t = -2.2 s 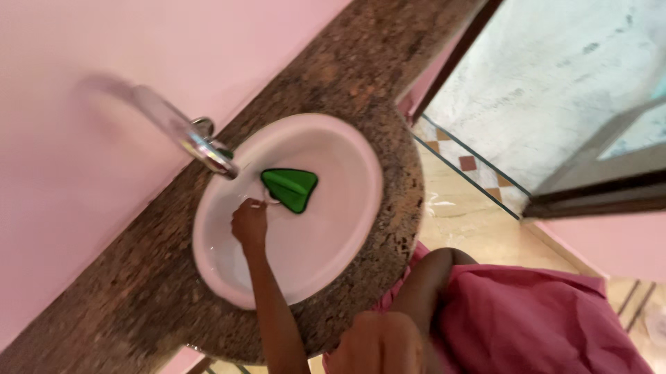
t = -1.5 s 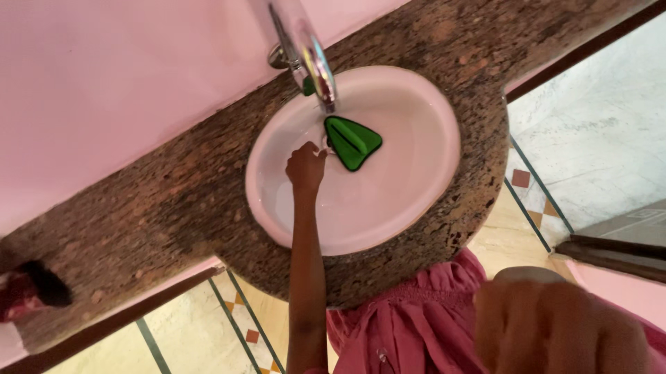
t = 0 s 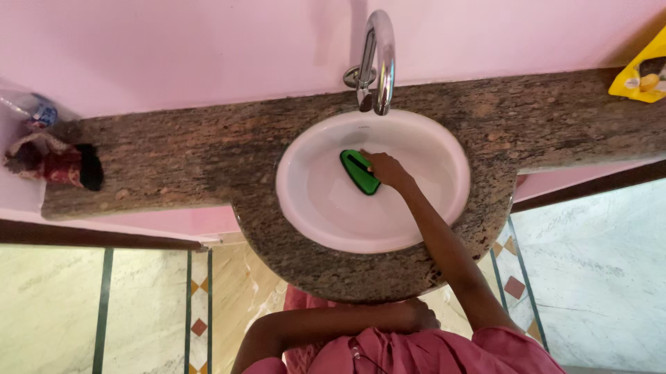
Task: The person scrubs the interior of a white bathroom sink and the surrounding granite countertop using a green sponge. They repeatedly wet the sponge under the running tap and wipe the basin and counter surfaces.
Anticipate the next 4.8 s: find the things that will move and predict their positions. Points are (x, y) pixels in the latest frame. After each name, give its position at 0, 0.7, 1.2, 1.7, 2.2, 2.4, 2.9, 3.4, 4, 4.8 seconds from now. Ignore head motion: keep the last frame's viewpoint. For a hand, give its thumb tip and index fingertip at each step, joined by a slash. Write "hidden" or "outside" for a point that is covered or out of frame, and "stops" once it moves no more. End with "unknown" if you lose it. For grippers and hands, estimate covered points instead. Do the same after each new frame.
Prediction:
green scrub sponge with handle: (360, 171) (356, 171) (355, 171) (352, 161) (376, 194) (369, 164) (351, 206) (353, 154) (336, 210) (348, 162)
left hand: (424, 330)/(431, 326) (430, 322)/(430, 320) (350, 149)/(349, 151) (323, 139)/(320, 145) (336, 154)/(324, 156) (345, 160)/(343, 149) (341, 193)/(340, 184) (339, 153)/(341, 148) (324, 187)/(324, 181) (321, 152)/(323, 146)
right hand: (370, 171)/(361, 149) (364, 165)/(357, 152) (359, 160)/(354, 146) (362, 157)/(359, 145) (382, 184)/(374, 180) (376, 160)/(371, 147) (365, 196)/(346, 191) (355, 162)/(353, 144) (356, 199)/(350, 193) (361, 164)/(356, 143)

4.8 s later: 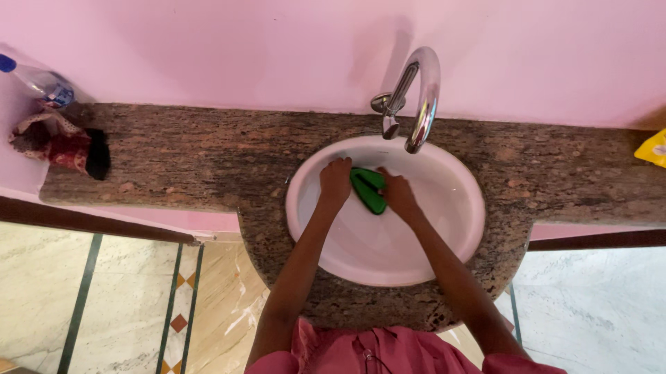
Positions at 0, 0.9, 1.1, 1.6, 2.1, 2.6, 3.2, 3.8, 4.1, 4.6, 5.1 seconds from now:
green scrub sponge with handle: (368, 189) (375, 201) (376, 212) (367, 199) (366, 200) (359, 196) (378, 208) (379, 208) (377, 208) (376, 198) (393, 202)
left hand: (343, 174)/(346, 168) (368, 172)/(368, 144) (388, 173)/(395, 139) (406, 132)/(397, 121) (403, 124)/(396, 122) (396, 161)/(397, 156) (386, 172)/(388, 172) (385, 176)/(384, 178) stops
right hand: (381, 193)/(379, 171) (383, 200)/(381, 185) (382, 200)/(388, 199) (378, 193)/(382, 188) (380, 197)/(387, 200) (381, 200)/(383, 195) (379, 186)/(375, 182) (384, 185)/(382, 184) (376, 190)/(378, 187) (384, 197)/(383, 182) (396, 191)/(401, 189)

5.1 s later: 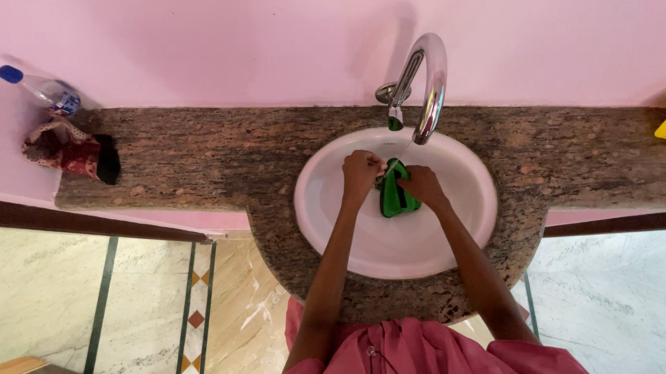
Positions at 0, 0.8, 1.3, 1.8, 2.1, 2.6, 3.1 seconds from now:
left hand: (383, 163)/(382, 164) (379, 157)/(380, 158) (378, 148)/(371, 155) (379, 138)/(375, 126) (398, 143)/(384, 112) (405, 153)/(400, 111) (383, 176)/(376, 169)
right hand: (399, 180)/(404, 178) (396, 165)/(403, 178) (410, 156)/(404, 167) (416, 154)/(419, 165) (414, 155)/(415, 166) (406, 160)/(401, 172) (399, 177)/(406, 172)

